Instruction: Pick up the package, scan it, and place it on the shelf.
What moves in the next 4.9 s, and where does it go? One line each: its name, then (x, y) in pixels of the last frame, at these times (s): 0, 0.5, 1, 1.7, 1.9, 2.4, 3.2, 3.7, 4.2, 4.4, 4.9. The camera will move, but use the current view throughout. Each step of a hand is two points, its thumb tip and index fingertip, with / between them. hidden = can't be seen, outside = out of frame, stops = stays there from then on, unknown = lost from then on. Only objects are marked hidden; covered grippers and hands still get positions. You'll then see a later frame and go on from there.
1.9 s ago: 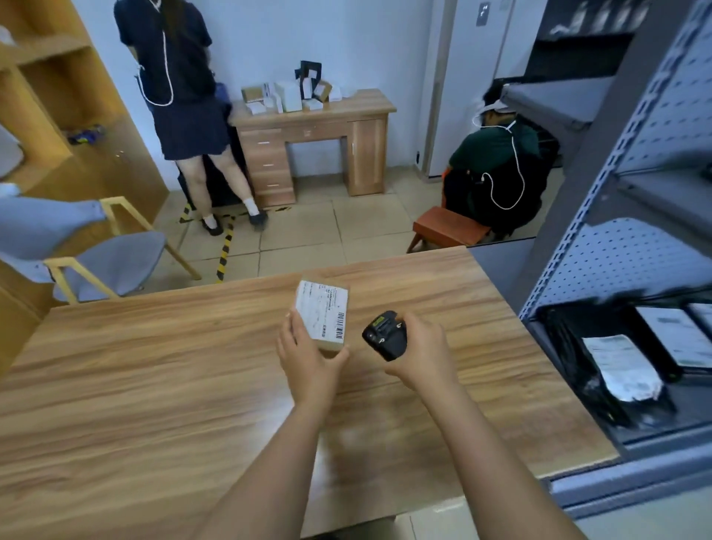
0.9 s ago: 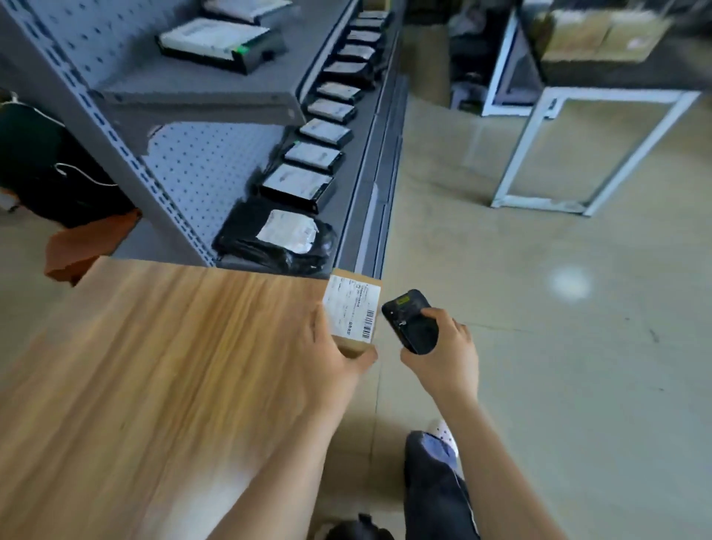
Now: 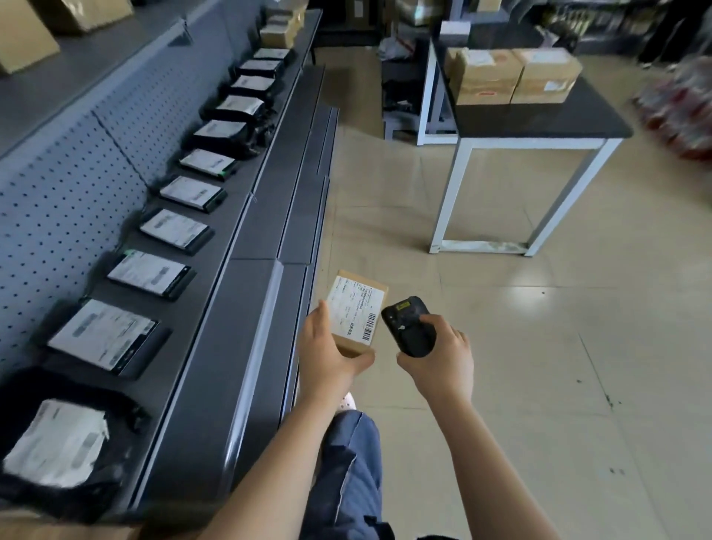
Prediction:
small cardboard box with white label: (356, 311) (356, 152) (378, 90) (364, 41) (360, 30) (353, 10) outside outside (293, 3) stops
black handheld barcode scanner: (409, 325) (395, 156) (410, 88) (388, 37) (383, 26) (373, 6) outside outside outside outside (306, 1)
left hand: (373, 349)/(322, 297) (366, 172)/(330, 134) (392, 99)/(359, 76) (376, 45)/(351, 30) (369, 33)/(347, 18) (362, 11)/outside outside outside outside outside (315, 13)/(305, 15)
right hand: (403, 353)/(421, 318) (389, 174)/(402, 152) (407, 100)/(414, 84) (387, 46)/(392, 35) (381, 34)/(387, 24) (373, 13)/(376, 4) outside outside (313, 0)/outside outside (315, 6)/(304, 0)

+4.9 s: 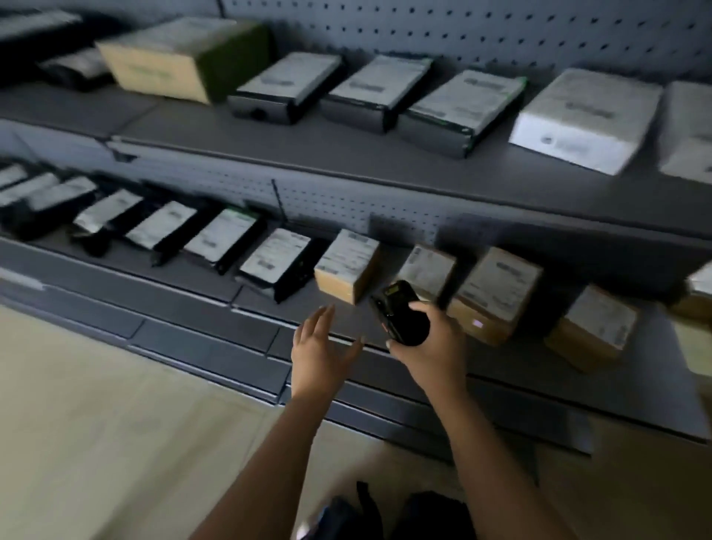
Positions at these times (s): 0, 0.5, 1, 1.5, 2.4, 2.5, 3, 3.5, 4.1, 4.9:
black handheld barcode scanner: (402, 313) (116, 327) outside outside outside outside outside outside outside outside
left hand: (360, 340)/(331, 307) (95, 372)/(49, 362) outside outside outside outside outside outside outside outside
right hand: (387, 343)/(407, 308) (120, 359)/(121, 319) outside outside outside outside outside outside outside outside

